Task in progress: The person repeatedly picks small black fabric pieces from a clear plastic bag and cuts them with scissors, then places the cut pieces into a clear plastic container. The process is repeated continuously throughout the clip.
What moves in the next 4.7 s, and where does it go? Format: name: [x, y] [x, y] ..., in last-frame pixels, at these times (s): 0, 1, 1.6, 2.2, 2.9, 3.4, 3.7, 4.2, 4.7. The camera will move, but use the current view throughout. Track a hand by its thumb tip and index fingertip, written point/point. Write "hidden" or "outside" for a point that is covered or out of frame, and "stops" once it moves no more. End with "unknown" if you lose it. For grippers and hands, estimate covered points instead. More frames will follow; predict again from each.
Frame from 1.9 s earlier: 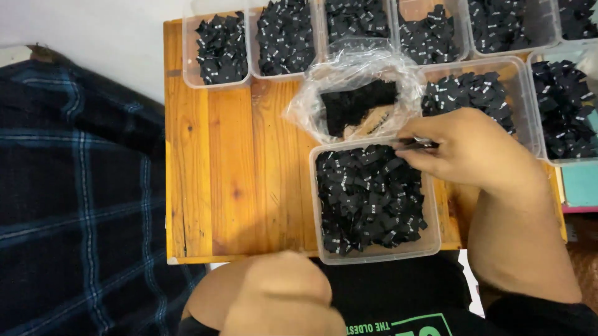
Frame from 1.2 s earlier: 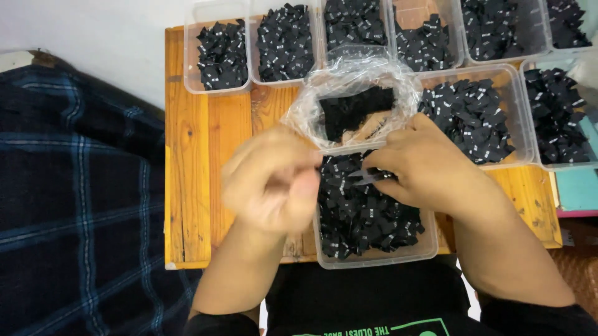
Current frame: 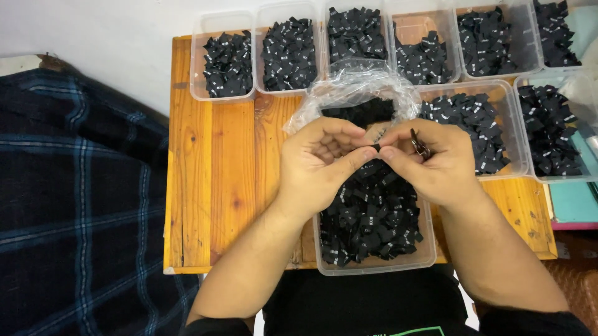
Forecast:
small black thread snips: [420, 147] [426, 128] [423, 139] [407, 149] [419, 138] [421, 135] [404, 135] [375, 144] [373, 143]
small black fabric label: [376, 147] [376, 136] [374, 140] [370, 144] [373, 144] [373, 139] [360, 133] [351, 135] [354, 136]
left hand: [374, 150]/[363, 129] [366, 143]/[359, 122] [368, 144]/[358, 120] [368, 145]/[359, 116] [372, 149]/[367, 122] [372, 145]/[370, 134] [359, 138]/[361, 129] [351, 135]/[355, 134] [355, 138]/[358, 138]
right hand: [381, 149]/[381, 141] [392, 132]/[391, 129] [389, 137]/[384, 122] [375, 153]/[373, 148] [378, 142]/[380, 135] [382, 134]/[382, 126] [408, 138]/[377, 135] [377, 146]/[369, 150] [376, 146]/[369, 151]

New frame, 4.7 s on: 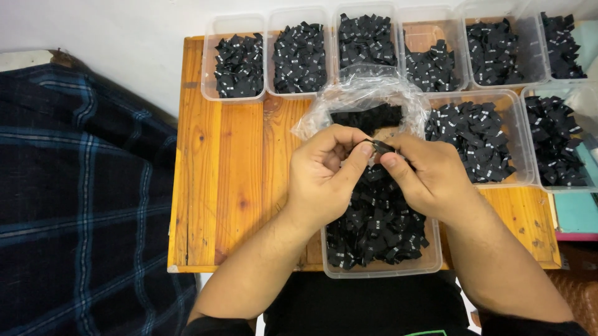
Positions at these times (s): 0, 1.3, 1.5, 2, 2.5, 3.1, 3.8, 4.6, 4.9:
small black thread snips: [383, 147] [387, 145] [384, 147] [384, 147] [390, 142] [417, 135] [429, 131] [421, 141] [429, 137]
small black fabric label: [366, 140] [369, 141] [371, 142] [371, 144] [374, 143] [377, 139] [388, 140] [377, 138] [266, 91]
left hand: [368, 142]/[371, 142] [367, 144]/[371, 143] [370, 144]/[374, 144] [373, 146]/[375, 145] [372, 146]/[377, 142] [371, 149]/[376, 128] [359, 139]/[363, 122] [372, 144]/[372, 141] [281, 86]/[283, 82]
right hand: [386, 151]/[379, 155] [390, 140]/[382, 155] [388, 144]/[381, 154] [387, 145]/[382, 158] [391, 139]/[378, 149] [392, 137]/[391, 133] [402, 131]/[400, 131] [393, 140]/[391, 129] [409, 134]/[409, 100]

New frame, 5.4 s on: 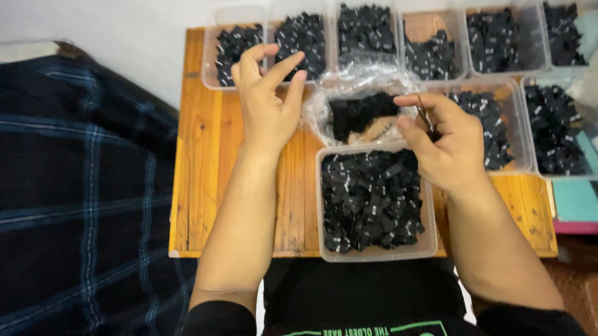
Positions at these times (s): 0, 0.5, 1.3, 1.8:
small black thread snips: [425, 118] [424, 150] [425, 154] [432, 145]
left hand: [302, 74]/[303, 58] [355, 160]/[354, 168] [361, 142]/[363, 141] [381, 166]/[385, 129]
right hand: [406, 118]/[403, 101] [398, 153]/[394, 145] [402, 165]/[403, 164] [399, 145]/[396, 145]

